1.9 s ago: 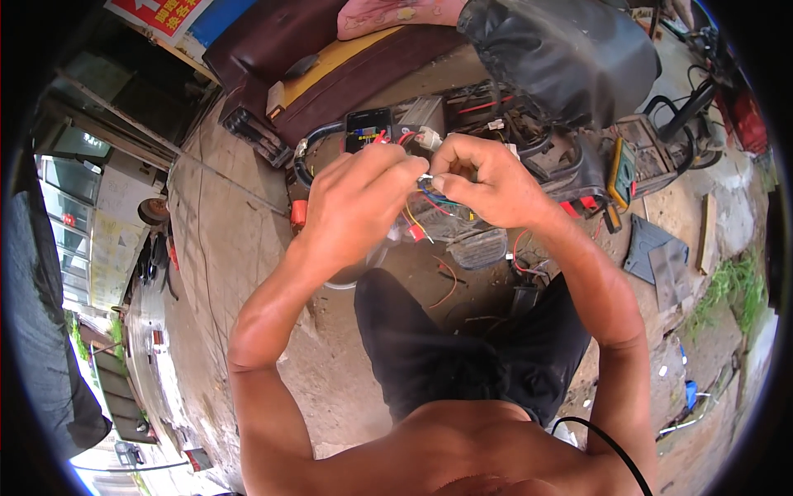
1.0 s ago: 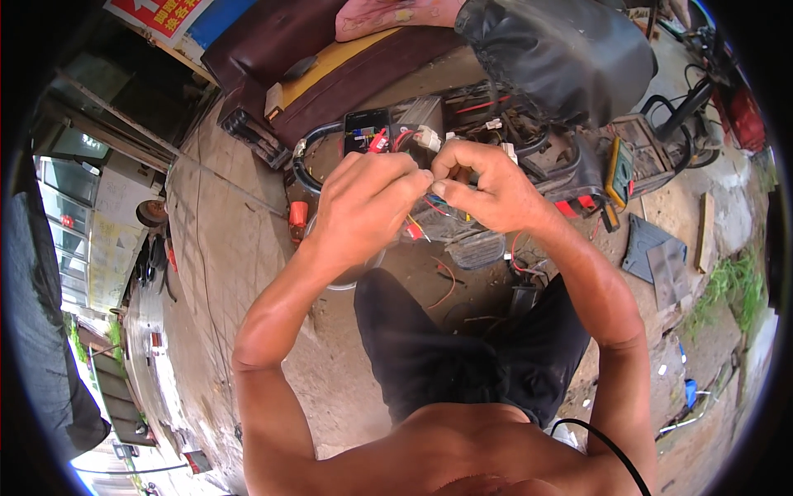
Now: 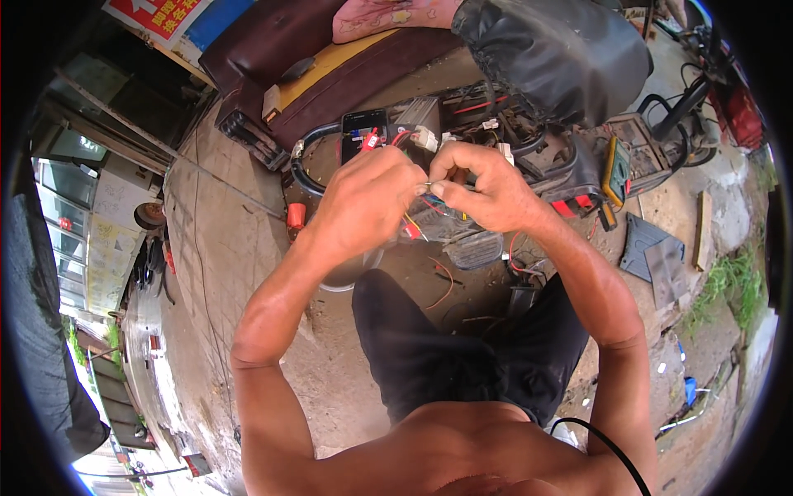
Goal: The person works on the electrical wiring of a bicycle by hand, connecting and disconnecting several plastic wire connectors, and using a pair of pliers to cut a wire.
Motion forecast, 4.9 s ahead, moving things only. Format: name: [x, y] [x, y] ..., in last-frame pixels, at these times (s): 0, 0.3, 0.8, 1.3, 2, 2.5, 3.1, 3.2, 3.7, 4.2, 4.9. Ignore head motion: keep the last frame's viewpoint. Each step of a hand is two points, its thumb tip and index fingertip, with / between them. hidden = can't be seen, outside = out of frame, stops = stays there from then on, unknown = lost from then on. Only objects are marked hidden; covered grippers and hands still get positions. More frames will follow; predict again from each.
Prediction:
left hand: [412, 189]/[418, 180] [415, 185]/[411, 183] [407, 189]/[416, 169] [418, 192]/[414, 193] [390, 183]/[403, 186] [422, 228]/[420, 216] [429, 214]/[436, 207] [422, 218]/[428, 209] [413, 227]/[414, 217] [420, 224]/[419, 213] [423, 216]/[423, 207]
right hand: [437, 190]/[441, 185] [436, 192]/[439, 185] [439, 188]/[441, 183] [442, 190]/[444, 182] [477, 188]/[462, 166] [489, 203]/[483, 185] [506, 192]/[498, 177] [507, 196]/[500, 180] [502, 211]/[498, 197] [470, 203]/[456, 186] [471, 193]/[467, 184]

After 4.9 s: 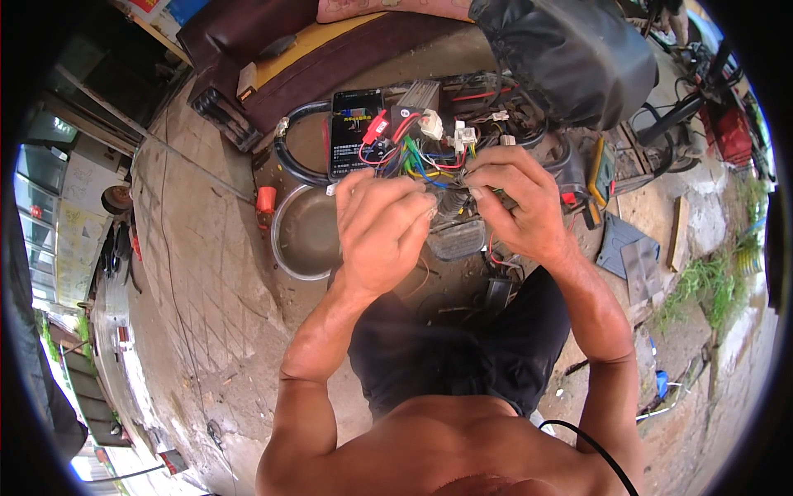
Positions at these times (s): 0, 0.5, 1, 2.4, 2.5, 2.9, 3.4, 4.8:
bundle of colored wires with plastic connectors: [434, 171] [437, 165] [432, 155] [436, 174] [437, 176] [437, 179] [433, 188] [425, 180]
left hand: [423, 207]/[427, 198] [432, 187]/[437, 177] [430, 193]/[439, 184] [424, 186]/[430, 165] [426, 186]/[434, 165] [423, 186]/[425, 173] [427, 197]/[425, 193] [414, 179]/[417, 176]
right hand: [477, 186]/[475, 177] [461, 174]/[458, 164] [446, 162]/[443, 152] [448, 181]/[445, 172] [449, 183]/[447, 175] [447, 187]/[448, 179] [444, 201]/[444, 189] [442, 185]/[439, 170]

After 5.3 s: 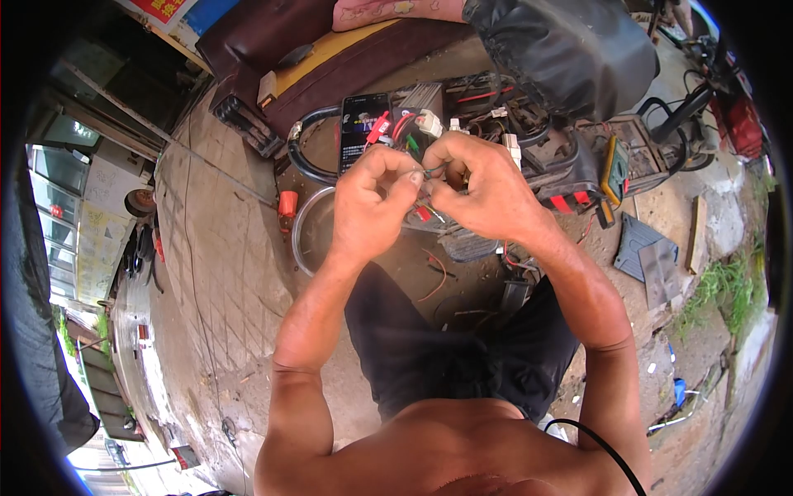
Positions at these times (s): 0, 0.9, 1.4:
left hand: [412, 175]/[412, 172] [396, 185]/[403, 170] [412, 170]/[443, 159]

